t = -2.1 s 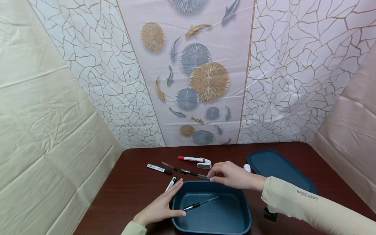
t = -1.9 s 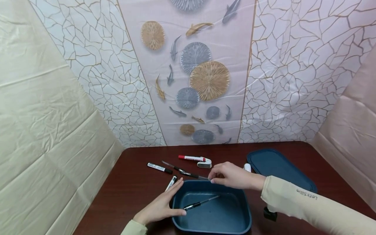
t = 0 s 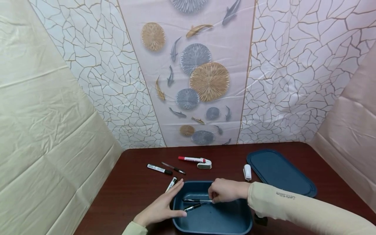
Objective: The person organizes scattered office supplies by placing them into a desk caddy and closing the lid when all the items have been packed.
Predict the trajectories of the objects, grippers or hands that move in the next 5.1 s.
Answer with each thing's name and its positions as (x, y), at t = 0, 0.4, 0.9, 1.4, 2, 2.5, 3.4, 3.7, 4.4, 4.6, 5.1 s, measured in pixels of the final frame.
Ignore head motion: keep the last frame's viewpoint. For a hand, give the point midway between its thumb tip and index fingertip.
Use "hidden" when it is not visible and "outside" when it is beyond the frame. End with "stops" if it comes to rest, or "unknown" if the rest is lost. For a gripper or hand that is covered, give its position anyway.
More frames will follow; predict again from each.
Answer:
clear black gel pen: (199, 201) (200, 201) (202, 199) (202, 199) (206, 194) stops
right hand: (214, 200) (214, 200) (217, 199) (217, 199) (215, 192) (213, 166) (227, 138) (236, 139) (243, 152) (244, 157) (244, 166)

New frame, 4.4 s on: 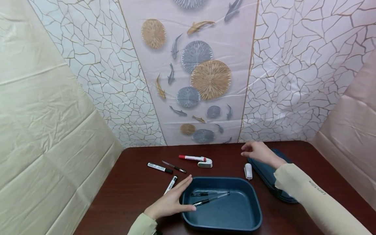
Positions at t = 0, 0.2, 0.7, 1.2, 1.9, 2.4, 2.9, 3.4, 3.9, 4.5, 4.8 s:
small white stapler: (248, 171) (248, 171) (248, 171) (249, 171) (248, 170) (249, 168) (250, 152) (252, 135) (255, 127) (255, 120) (253, 118)
right hand: (244, 151) (245, 157) (245, 165) (247, 167) (248, 169) (249, 166) (250, 151) (252, 134) (254, 126) (255, 119) (253, 117)

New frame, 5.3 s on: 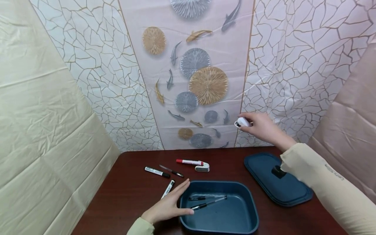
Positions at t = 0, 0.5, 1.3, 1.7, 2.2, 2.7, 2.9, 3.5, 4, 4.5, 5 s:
small white stapler: (242, 123) (237, 128) (225, 144) (221, 150) (215, 159) (208, 171) (206, 177) (203, 191) (201, 200) (201, 204) (201, 209)
right hand: (241, 122) (235, 128) (223, 144) (219, 149) (214, 159) (207, 171) (204, 177) (202, 191) (201, 201) (201, 206) (201, 211)

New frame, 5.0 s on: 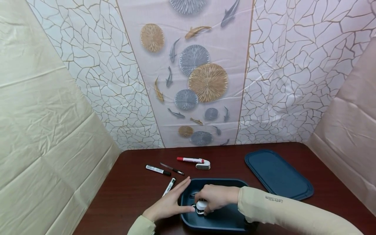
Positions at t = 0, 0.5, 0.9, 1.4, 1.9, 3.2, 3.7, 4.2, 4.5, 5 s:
right hand: (202, 208) (202, 209) (201, 210) (200, 210) (200, 211) (200, 204) (200, 183) (202, 164) (202, 156) (203, 139)

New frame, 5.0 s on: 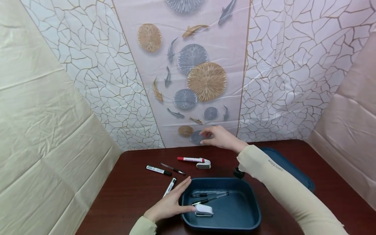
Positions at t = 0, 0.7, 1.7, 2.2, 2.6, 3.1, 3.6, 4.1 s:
white marker with red cap: (191, 159) (191, 159) (191, 159) (190, 158) (190, 158) (190, 158) (193, 154) (198, 142)
right hand: (203, 139) (199, 139) (201, 153) (201, 157) (201, 159) (202, 158) (205, 154) (210, 144)

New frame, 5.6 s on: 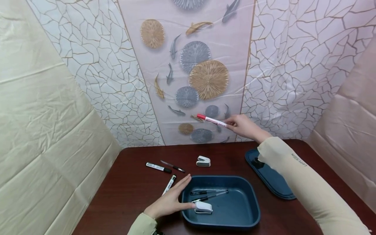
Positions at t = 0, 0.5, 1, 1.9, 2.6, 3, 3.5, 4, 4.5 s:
white marker with red cap: (213, 121) (216, 127) (219, 137) (216, 179) (217, 188) (218, 191) (221, 190) (221, 197) (222, 197)
right hand: (227, 125) (232, 132) (237, 142) (234, 180) (231, 189) (234, 192) (237, 193) stops

